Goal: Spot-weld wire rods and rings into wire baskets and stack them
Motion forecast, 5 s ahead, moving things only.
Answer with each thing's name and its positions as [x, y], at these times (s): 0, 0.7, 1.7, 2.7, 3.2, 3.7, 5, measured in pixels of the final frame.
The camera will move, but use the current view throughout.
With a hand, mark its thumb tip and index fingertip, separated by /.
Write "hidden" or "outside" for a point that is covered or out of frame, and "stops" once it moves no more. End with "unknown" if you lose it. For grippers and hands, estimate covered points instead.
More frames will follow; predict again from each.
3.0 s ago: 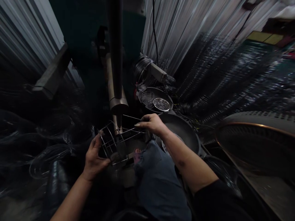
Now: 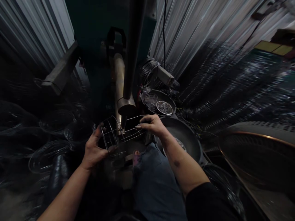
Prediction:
round wire basket: [114, 136] [114, 135] [115, 133] [111, 144] [112, 132] [115, 133] [114, 139]
bent wire handle: [134, 126] [133, 123] [136, 124] [138, 133] [136, 123] [137, 123] [137, 129]
left hand: [116, 144]/[103, 124] [117, 142]/[104, 122] [119, 143]/[108, 123] [115, 155]/[103, 131] [117, 141]/[105, 120] [119, 141]/[108, 121] [116, 147]/[105, 125]
right hand: [136, 126]/[140, 126] [136, 123]/[139, 121] [138, 123]/[140, 121] [150, 129]/[149, 134] [148, 118]/[149, 124] [149, 117]/[151, 123] [145, 121]/[148, 124]

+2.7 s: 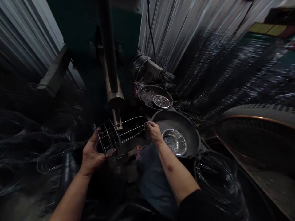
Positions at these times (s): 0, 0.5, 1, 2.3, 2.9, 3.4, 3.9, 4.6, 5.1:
round wire basket: [109, 139] [109, 128] [112, 129] [111, 134] [111, 133] [111, 135] [111, 135] [114, 174] [119, 179]
bent wire handle: [134, 126] [131, 118] [132, 118] [132, 124] [132, 123] [132, 124] [133, 125] [138, 157] [136, 167]
left hand: [114, 148]/[100, 128] [114, 136]/[101, 118] [116, 136]/[104, 119] [114, 142]/[102, 123] unknown
right hand: [144, 122]/[145, 127] [143, 112]/[144, 118] [143, 111]/[146, 117] [140, 114]/[143, 118] [140, 115]/[145, 119] [140, 116]/[145, 120] [142, 116]/[144, 119] [120, 183]/[122, 179] [124, 158]/[127, 160]

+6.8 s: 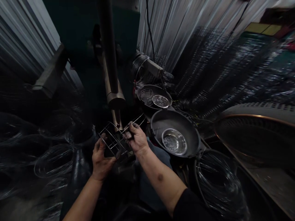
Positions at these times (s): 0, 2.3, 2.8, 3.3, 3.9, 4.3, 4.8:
round wire basket: [113, 140] [110, 132] [111, 130] [111, 130] [112, 134] [111, 132] [112, 145]
bent wire handle: [135, 125] [130, 115] [132, 111] [131, 112] [132, 118] [133, 117] [134, 122]
right hand: [130, 122]/[132, 124] [125, 113]/[130, 117] [125, 112]/[129, 115] [125, 109]/[128, 114] [130, 113]/[133, 115] [130, 113]/[134, 115] [127, 123]/[132, 123]

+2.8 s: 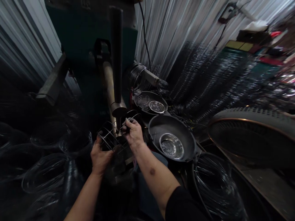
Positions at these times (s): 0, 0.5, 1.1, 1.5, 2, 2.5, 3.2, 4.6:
round wire basket: [111, 136] [111, 136] [112, 141] [110, 138] [112, 152] [121, 209] [129, 205] [129, 220]
bent wire handle: [131, 117] [130, 118] [132, 124] [132, 123] [134, 128] [122, 168] [123, 169] [122, 177]
right hand: [125, 118]/[129, 121] [125, 116]/[128, 120] [129, 119]/[132, 121] [129, 120]/[133, 121] [127, 129]/[132, 129] [121, 199]/[123, 186] [127, 183]/[131, 184] [127, 209]/[126, 202]

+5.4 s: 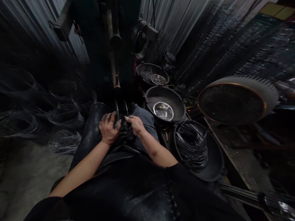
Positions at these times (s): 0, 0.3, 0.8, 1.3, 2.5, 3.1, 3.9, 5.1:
round wire basket: [123, 130] [122, 129] [113, 134] [112, 133] [110, 133] [114, 131] [122, 129] [112, 110]
bent wire handle: [121, 109] [122, 109] [113, 109] [116, 111] [113, 107] [116, 105] [132, 109] [128, 101]
left hand: [119, 121]/[114, 113] [120, 121]/[114, 113] [112, 114]/[112, 110] [117, 115]/[115, 114] [110, 107]/[115, 107] [102, 107]/[107, 106] [106, 118]/[102, 114] [103, 117]/[98, 110]
right hand: [123, 116]/[126, 121] [125, 117]/[127, 121] [115, 124]/[117, 124] [117, 126]/[118, 129] [124, 125]/[125, 121] [131, 120]/[133, 114] [128, 110]/[130, 114] [125, 104]/[127, 104]

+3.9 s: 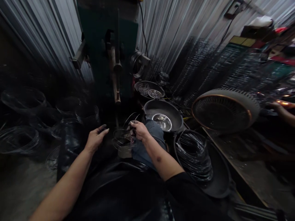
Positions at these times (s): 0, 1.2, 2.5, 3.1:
round wire basket: [124, 139] [114, 121] [114, 97] [114, 97]
bent wire handle: [132, 119] [129, 113] [125, 88] [125, 88]
left hand: [109, 128]/[105, 126] [105, 128]/[102, 122] [112, 93]/[104, 90] [112, 93]/[105, 89]
right hand: [129, 121]/[130, 124] [125, 115]/[127, 116] [129, 86]/[131, 88] [128, 86]/[130, 88]

